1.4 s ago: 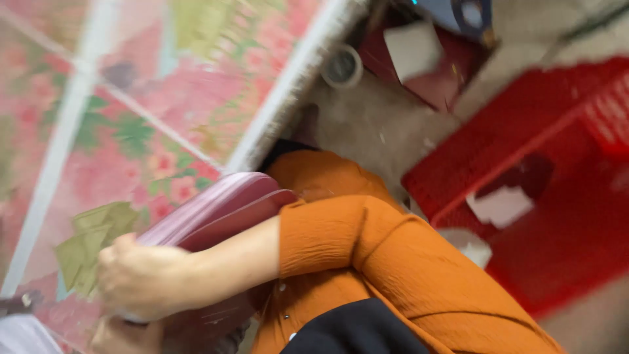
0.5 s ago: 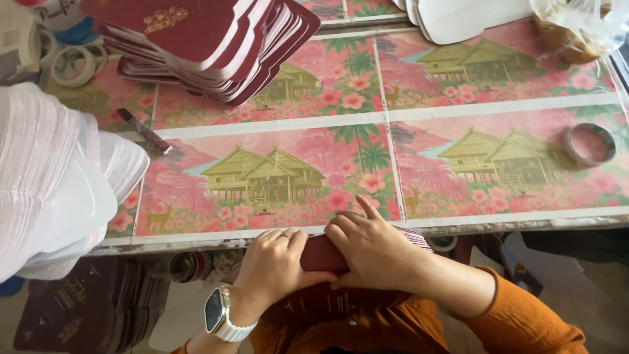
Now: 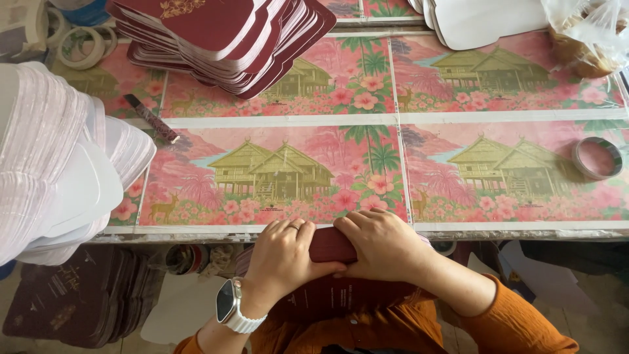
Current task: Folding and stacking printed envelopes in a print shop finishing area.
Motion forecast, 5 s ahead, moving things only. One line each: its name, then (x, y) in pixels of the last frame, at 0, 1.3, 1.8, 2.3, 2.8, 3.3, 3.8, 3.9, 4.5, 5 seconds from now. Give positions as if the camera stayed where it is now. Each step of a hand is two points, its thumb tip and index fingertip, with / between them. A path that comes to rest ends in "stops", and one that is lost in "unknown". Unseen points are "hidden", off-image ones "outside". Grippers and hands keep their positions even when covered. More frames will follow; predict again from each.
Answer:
stack of maroon envelope blanks: (334, 275) (312, 162) (322, 198) (334, 289) (341, 240) (304, 247) (321, 240) (326, 237) (344, 233) (340, 231)
bunch of folded maroon envelopes: hidden hidden hidden hidden hidden (339, 309) (360, 329) (357, 330) (370, 313) (372, 300)
left hand: (348, 269)/(308, 236) (280, 221)/(269, 191) (272, 254)/(259, 233) (358, 289)/(352, 277) (357, 260)/(349, 214) (333, 310)/(332, 320) (354, 349)/(367, 314) (355, 344)/(349, 332) (351, 335)/(346, 315) (356, 310)/(342, 294)
right hand: (334, 276)/(343, 231) (388, 188)/(415, 110) (400, 239)/(434, 169) (446, 250)/(445, 236) (393, 247)/(395, 209) (380, 281)/(359, 262) (369, 244)/(365, 216) (375, 242)/(368, 222) (425, 242)/(425, 241) (578, 121)/(624, 90)

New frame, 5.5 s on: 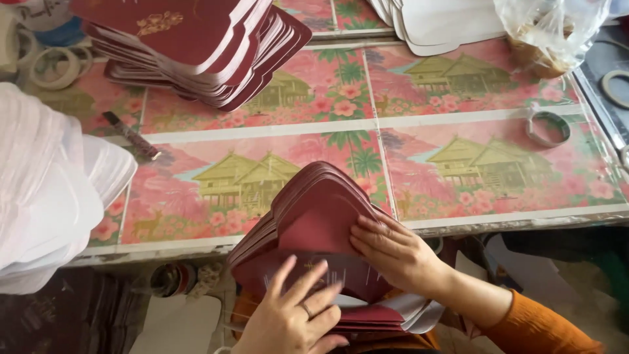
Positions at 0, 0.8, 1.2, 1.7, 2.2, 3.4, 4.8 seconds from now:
stack of maroon envelope blanks: (314, 236) (312, 254) (306, 255) (305, 242) (315, 231) (309, 243) (300, 236)
bunch of folded maroon envelopes: (354, 317) (350, 343) (349, 345) (341, 342) (350, 325) outside (328, 342)
left hand: (350, 337)/(335, 312) outside/(349, 312) outside/(354, 313) outside/(348, 317) outside/(354, 302) (339, 325)/(339, 287) (344, 332)/(339, 314)
right hand: (371, 254)/(351, 241) (370, 250)/(355, 232) (367, 252)/(353, 235) (365, 266)/(354, 261) (387, 281)/(373, 276) (365, 330)/(355, 321) (355, 253)/(344, 246)

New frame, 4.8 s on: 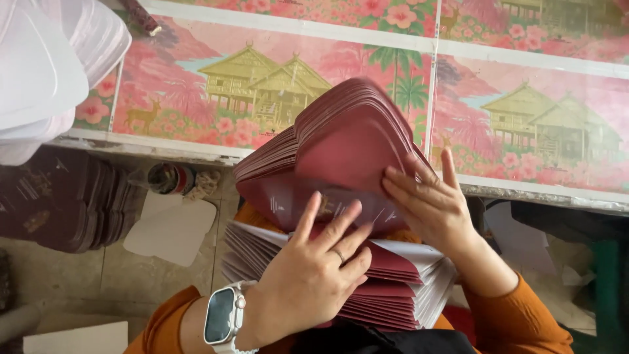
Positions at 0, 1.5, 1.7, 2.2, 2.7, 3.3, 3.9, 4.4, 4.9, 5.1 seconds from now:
left hand: (369, 274)/(365, 254) (364, 274)/(391, 256) (373, 284)/(367, 251) (370, 278)/(363, 260) (370, 287)/(370, 248) (375, 280)/(367, 259) (363, 274)/(399, 253) (368, 288)/(368, 247) (370, 282)/(361, 247) (372, 280)/(386, 238)
right hand: (392, 194)/(383, 183) (400, 185)/(399, 167) (390, 189)/(377, 172) (405, 220)/(396, 212) (399, 167)/(406, 144) (386, 239)/(378, 225) (388, 187)/(388, 156) (383, 183)/(375, 162) (390, 194)/(377, 185) (394, 188)/(390, 165)

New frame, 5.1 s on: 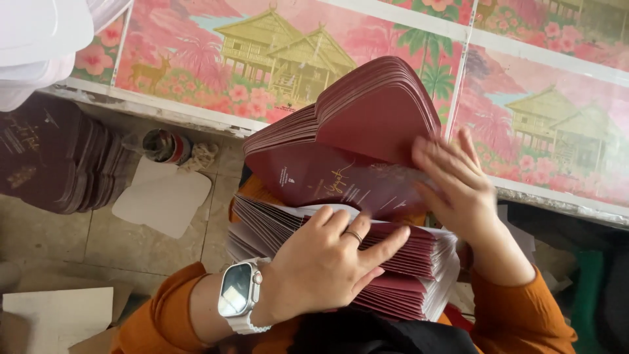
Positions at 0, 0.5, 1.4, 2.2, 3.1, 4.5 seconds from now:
stack of maroon envelope blanks: (346, 143) (345, 146) (369, 148) (377, 141) (376, 134) (365, 137)
bunch of folded maroon envelopes: (352, 264) (353, 264) (374, 286) (365, 286) (366, 280) (365, 274)
left hand: (387, 271)/(407, 230) (381, 283)/(391, 226) (416, 239)/(375, 236) (391, 248)/(386, 242) (388, 253)/(411, 196) (393, 255)/(427, 220)
right hand: (415, 179)/(416, 155) (414, 166)/(406, 151) (432, 163)/(466, 107) (407, 228)/(401, 212) (427, 191)/(451, 197) (429, 162)/(425, 130)

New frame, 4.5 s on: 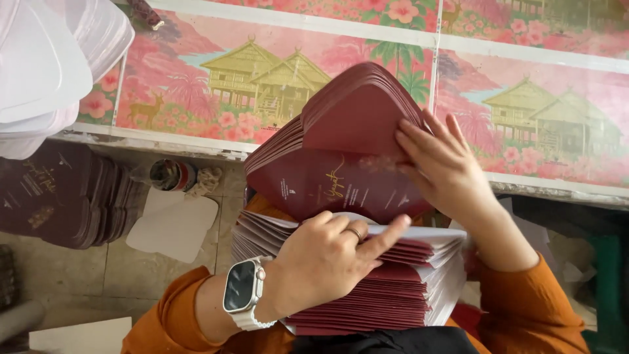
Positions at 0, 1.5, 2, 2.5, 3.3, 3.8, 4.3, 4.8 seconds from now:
bunch of folded maroon envelopes: (354, 277) (342, 274) (349, 277) (354, 277) (351, 276) (352, 275) (358, 290) (368, 274)
left hand: (380, 257)/(405, 219) (380, 257)/(379, 233) (382, 266)/(403, 230) (379, 271)/(380, 223) (379, 272)/(386, 216) (377, 274)/(366, 235) (388, 269)/(367, 251) (380, 233)/(355, 239)
right hand: (408, 164)/(398, 135) (398, 213)/(390, 198) (418, 178)/(398, 163) (394, 163)/(388, 140) (387, 163)/(382, 131) (408, 157)/(387, 150) (401, 156)/(389, 140) (394, 158)/(392, 115)

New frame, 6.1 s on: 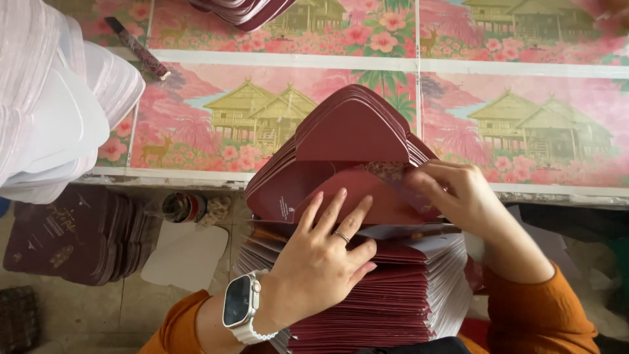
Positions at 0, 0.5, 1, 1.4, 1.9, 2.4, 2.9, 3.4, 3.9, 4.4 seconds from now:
stack of maroon envelope blanks: (339, 159) (346, 164) (337, 172) (331, 168) (331, 170) (339, 158) (333, 163) (331, 159) (352, 159) (371, 157)
bunch of folded maroon envelopes: (359, 290) (358, 295) (355, 295) (353, 297) (351, 294) (355, 288) (355, 289) (353, 285) (362, 278) (382, 272)
left hand: (374, 263)/(365, 250) (373, 259)/(399, 237) (372, 264)/(372, 233) (368, 262)/(408, 232) (373, 264)/(373, 226) (373, 262)/(378, 237) (374, 258)/(373, 225) (374, 257)/(393, 214) (375, 256)/(376, 222) (375, 253)/(375, 219)
right hand: (416, 177)/(412, 187) (406, 157)/(415, 165) (381, 171)/(370, 148) (378, 178)/(371, 142) (387, 176)/(369, 166) (388, 207)/(377, 200) (392, 189)/(380, 178) (379, 175)/(373, 141) (394, 176)/(376, 172) (392, 218)/(382, 206)

